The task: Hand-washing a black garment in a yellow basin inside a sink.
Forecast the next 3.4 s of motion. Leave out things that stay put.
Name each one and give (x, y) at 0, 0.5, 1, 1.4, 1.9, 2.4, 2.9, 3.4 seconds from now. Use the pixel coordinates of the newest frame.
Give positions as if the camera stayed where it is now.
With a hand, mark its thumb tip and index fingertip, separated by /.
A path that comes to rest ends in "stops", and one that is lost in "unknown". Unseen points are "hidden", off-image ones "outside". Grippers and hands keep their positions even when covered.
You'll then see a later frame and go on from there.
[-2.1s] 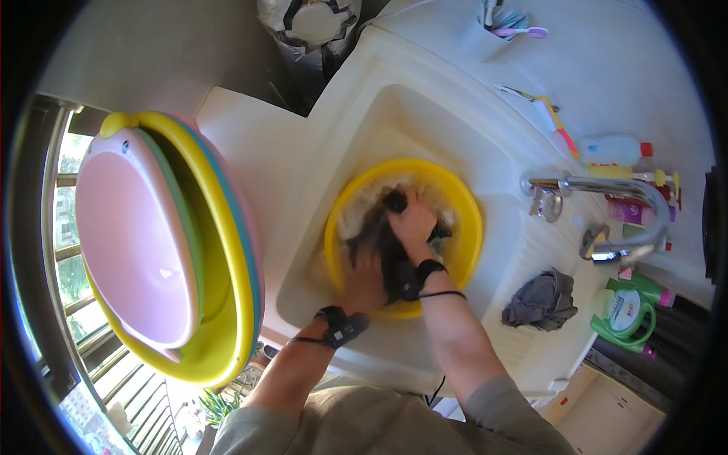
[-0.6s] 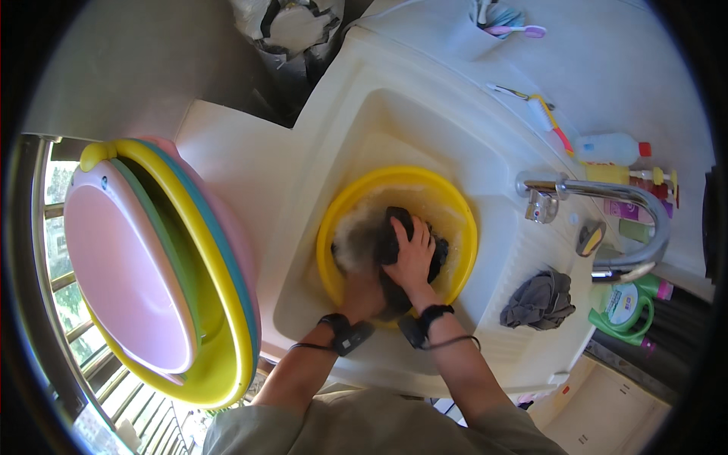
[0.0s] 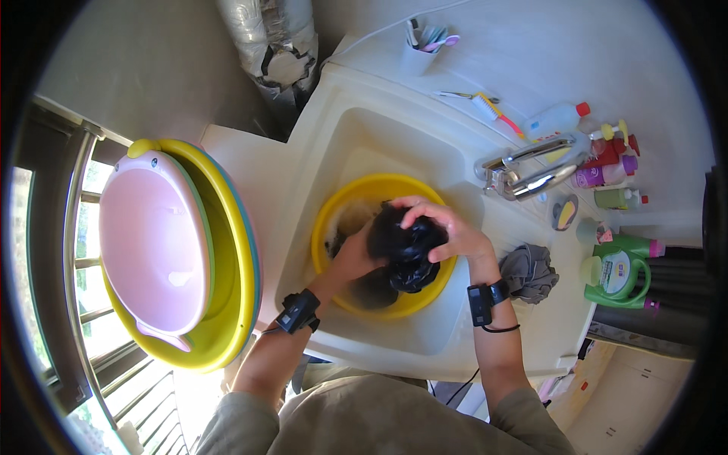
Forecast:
wet black garment: (400, 245) (376, 247) (359, 249) (365, 252) (368, 240) stops
left hand: (389, 253)/(379, 216) (374, 276)/(387, 257) (379, 292)/(352, 243) (377, 288)/(361, 244) (385, 282)/(365, 247) (385, 279)/(371, 246) (385, 283)/(369, 243) (375, 280)/(364, 252)
right hand: (421, 250)/(409, 223) (406, 213)/(406, 214) (365, 236)/(382, 217) (378, 220)/(388, 208) (367, 237)/(374, 228) (367, 252)/(376, 232) (370, 256)/(376, 228) (363, 262)/(367, 229)

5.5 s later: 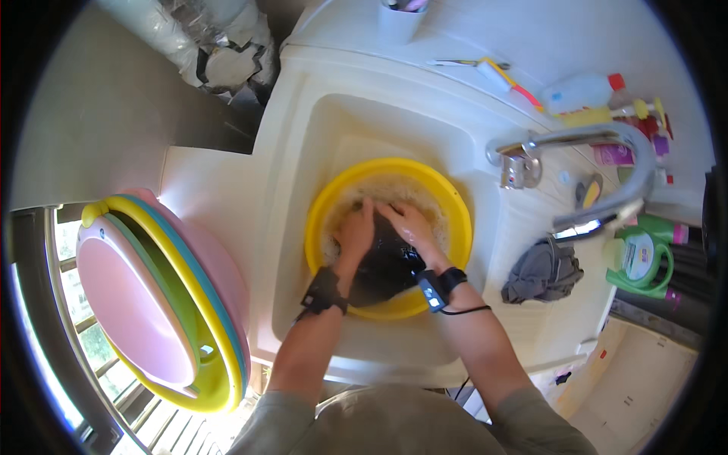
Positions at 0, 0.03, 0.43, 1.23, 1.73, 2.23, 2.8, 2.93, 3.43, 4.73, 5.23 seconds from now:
wet black garment: (382, 259) (388, 257) (380, 256) (383, 268) (383, 275) (385, 259) (378, 269) (383, 264) (393, 241) (402, 263) (419, 249)
left hand: (374, 210)/(365, 210) (373, 205)/(363, 209) (384, 258)/(375, 233) (388, 236)/(376, 237) (379, 243)/(372, 231) (369, 227)/(356, 216) (374, 239)/(364, 228) (384, 227)/(369, 221) (389, 253)/(357, 223) (389, 243)/(407, 250) (353, 273)/(342, 230)
right hand: (388, 205)/(392, 212) (390, 200)/(389, 213) (391, 256)/(396, 234) (396, 236)/(395, 227) (386, 243)/(392, 232) (391, 233)/(386, 225) (379, 240)/(387, 224) (385, 224)/(392, 215) (411, 210)/(408, 204) (399, 252)/(386, 237) (482, 253)/(441, 239)

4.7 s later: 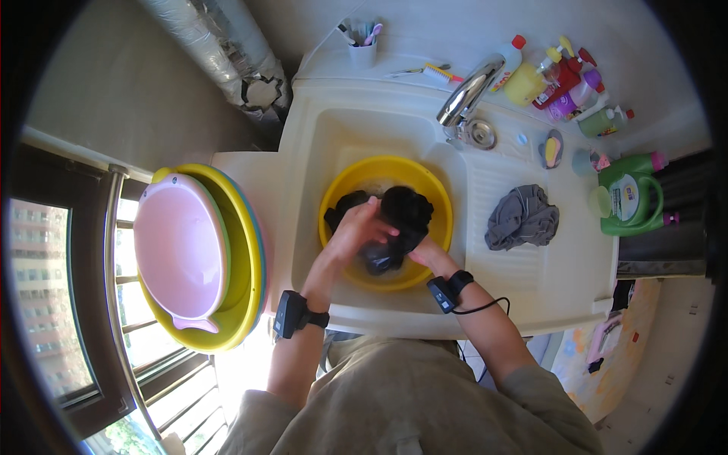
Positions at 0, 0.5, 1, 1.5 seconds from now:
wet black garment: (392, 222) (405, 211) (398, 214) (390, 205)
left hand: (373, 194)/(391, 206) (362, 254)/(348, 215) (338, 208)/(339, 204) (393, 206)/(385, 168)
right hand: (391, 218)/(382, 212) (440, 187)/(406, 180) (443, 198)/(416, 193) (368, 236)/(384, 186)

